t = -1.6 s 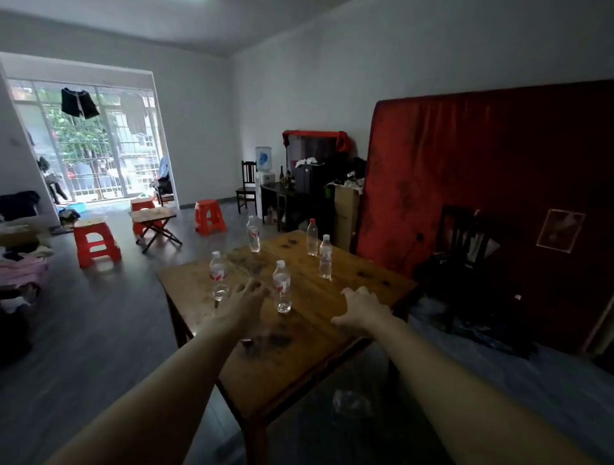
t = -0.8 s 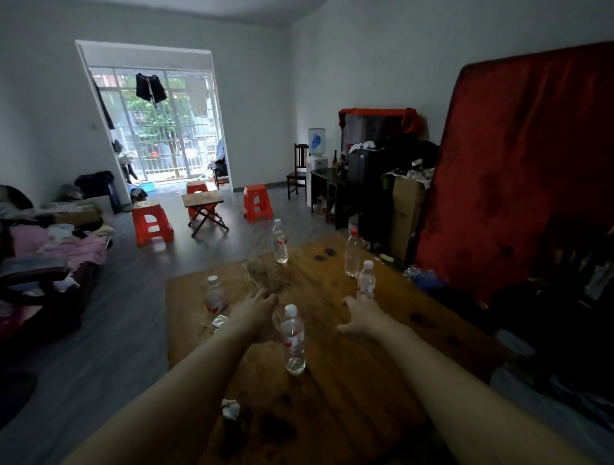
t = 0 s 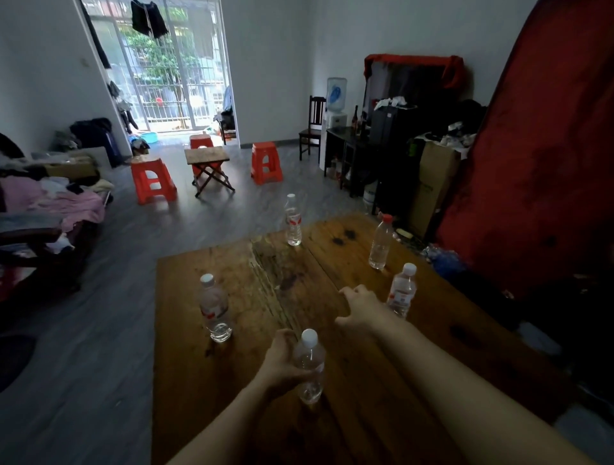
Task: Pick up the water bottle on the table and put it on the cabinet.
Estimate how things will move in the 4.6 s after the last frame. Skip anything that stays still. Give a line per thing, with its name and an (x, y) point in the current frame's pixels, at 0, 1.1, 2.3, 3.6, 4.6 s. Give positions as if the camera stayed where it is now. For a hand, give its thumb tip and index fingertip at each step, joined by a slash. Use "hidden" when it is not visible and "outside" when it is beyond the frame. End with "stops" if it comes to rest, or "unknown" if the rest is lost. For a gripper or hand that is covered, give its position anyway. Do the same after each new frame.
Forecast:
clear water bottle with white cap: (309, 367) (341, 321) (496, 267) outside outside
left hand: (319, 377)/(295, 336) (358, 332)/(346, 288) (514, 274)/(502, 235) outside outside
right hand: (333, 321)/(339, 288) (362, 370)/(350, 371) (492, 337)/(473, 332) outside outside

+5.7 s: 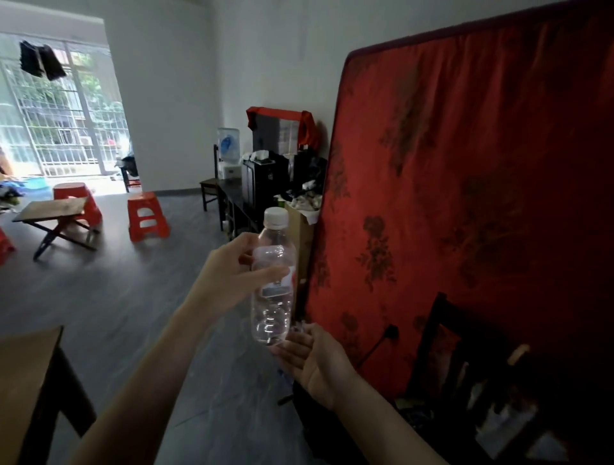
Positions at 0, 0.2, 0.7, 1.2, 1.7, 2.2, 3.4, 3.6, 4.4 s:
clear water bottle with white cap: (273, 278) (266, 254) (264, 201) (236, 178) (209, 158) (202, 143) (174, 135) (178, 134) (188, 135)
left hand: (288, 273)/(275, 249) (276, 248)/(267, 233) (269, 197)/(258, 186) (242, 174)/(233, 165) (212, 152)/(207, 148) (205, 138)/(201, 135) (177, 132)/(176, 130) (181, 132)/(180, 129) (191, 135)/(192, 133)
right hand: (298, 329)/(285, 338) (286, 301)/(273, 309) (272, 241)/(263, 246) (242, 211)/(235, 216) (223, 184)/(215, 190) (217, 167)/(209, 171) (185, 154)/(179, 155) (189, 152)/(183, 154) (198, 150)/(192, 153)

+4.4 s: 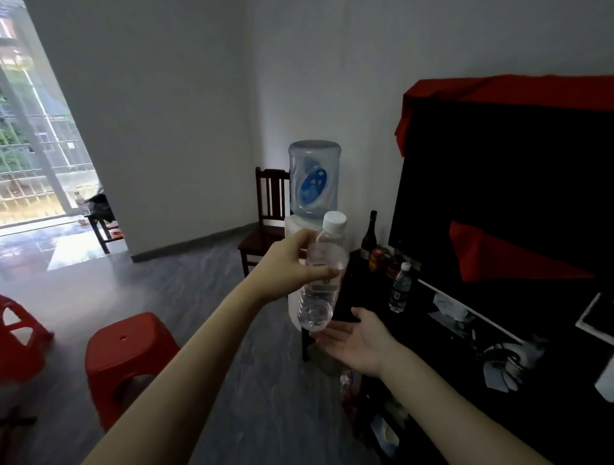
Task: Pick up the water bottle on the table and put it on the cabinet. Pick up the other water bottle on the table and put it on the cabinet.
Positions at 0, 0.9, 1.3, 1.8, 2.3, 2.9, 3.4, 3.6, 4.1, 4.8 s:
clear water bottle with white cap: (323, 273) (372, 229) (384, 252) (373, 270) (377, 292) (381, 304) stops
left hand: (338, 271)/(327, 244) (371, 220)/(377, 208) (381, 241)/(394, 233) (369, 258)/(381, 254) (374, 282)/(383, 277) (381, 293)/(388, 288) (374, 299)/(391, 288) (367, 287)/(388, 273) (401, 220)/(413, 208) (414, 230)/(433, 214)
right hand: (348, 311)/(324, 330) (381, 255)/(362, 261) (390, 281)/(375, 282) (375, 295)/(363, 296) (380, 313)/(373, 313) (383, 318)/(378, 316) (390, 315)/(383, 316) (405, 296)/(400, 300) (425, 238)/(443, 233) (446, 249)/(484, 233)

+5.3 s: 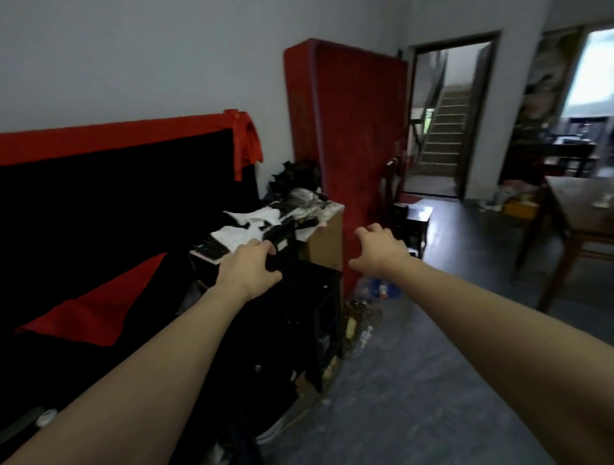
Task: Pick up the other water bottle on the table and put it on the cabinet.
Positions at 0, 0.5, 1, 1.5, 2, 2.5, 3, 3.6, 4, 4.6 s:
left hand: (281, 271)/(272, 250) (395, 250)/(391, 226) (473, 260)/(471, 237) (544, 228)/(535, 216) (553, 203)/(546, 195) (550, 179)/(546, 175) (554, 164)/(550, 162) (543, 165)/(540, 164) (546, 167)/(545, 167) (574, 173)/(577, 173)
right hand: (348, 263)/(356, 235) (473, 246)/(493, 222) (553, 264)/(577, 247) outside (609, 195)/outside (595, 170)/(608, 169) (601, 163)/(610, 159) (587, 164)/(593, 165) (587, 167)/(591, 172) outside

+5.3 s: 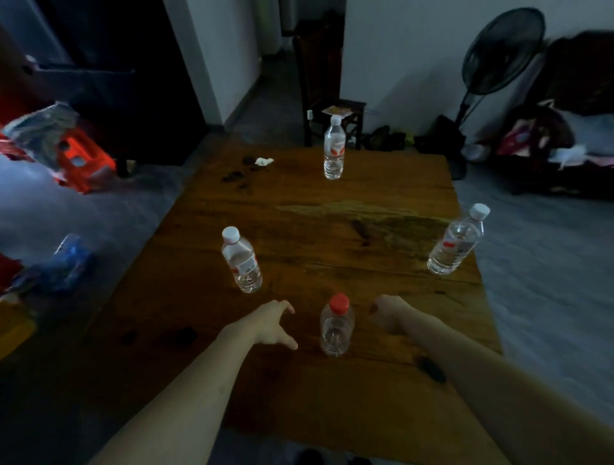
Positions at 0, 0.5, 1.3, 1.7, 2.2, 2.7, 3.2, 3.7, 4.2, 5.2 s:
clear water bottle with red cap: (337, 326) (337, 326) (412, 281) (497, 294) outside outside hidden hidden hidden hidden
left hand: (296, 341)/(292, 308) (332, 351)/(324, 302) (433, 320)/(418, 263) (515, 335)/(503, 276) outside outside unknown
right hand: (370, 319)/(371, 314) (368, 324)/(368, 318) (420, 331)/(403, 331) (488, 342)/(455, 341) outside/(568, 379) outside unknown

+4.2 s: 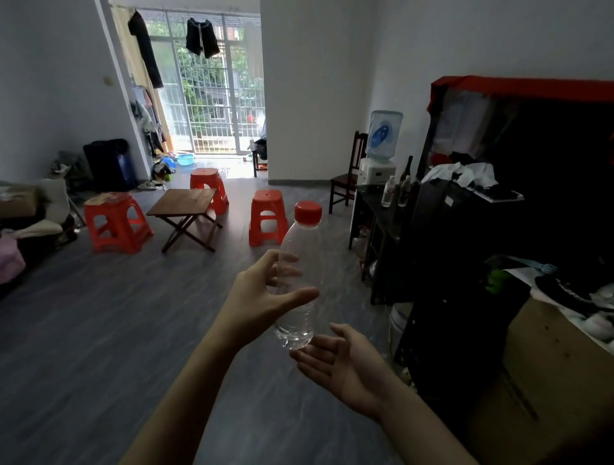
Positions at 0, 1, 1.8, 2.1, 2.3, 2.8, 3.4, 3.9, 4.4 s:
clear water bottle with red cap: (299, 276) (317, 147) (320, 127) (317, 120) (320, 120) (329, 120) (359, 125) (378, 135) (383, 156)
left hand: (317, 294)/(299, 260) (324, 148)/(317, 142) (324, 129)/(320, 124) (321, 121)/(318, 117) (323, 122)/(321, 117) (332, 121)/(331, 118) (359, 128)/(360, 123) (375, 137)/(381, 134) (378, 157)/(386, 156)
right hand: (324, 327)/(303, 343) (327, 179)/(315, 187) (327, 150)/(319, 159) (324, 142)/(318, 146) (328, 141)/(321, 147) (336, 136)/(330, 141) (363, 140)/(356, 143) (381, 151)/(375, 154) (382, 173)/(377, 175)

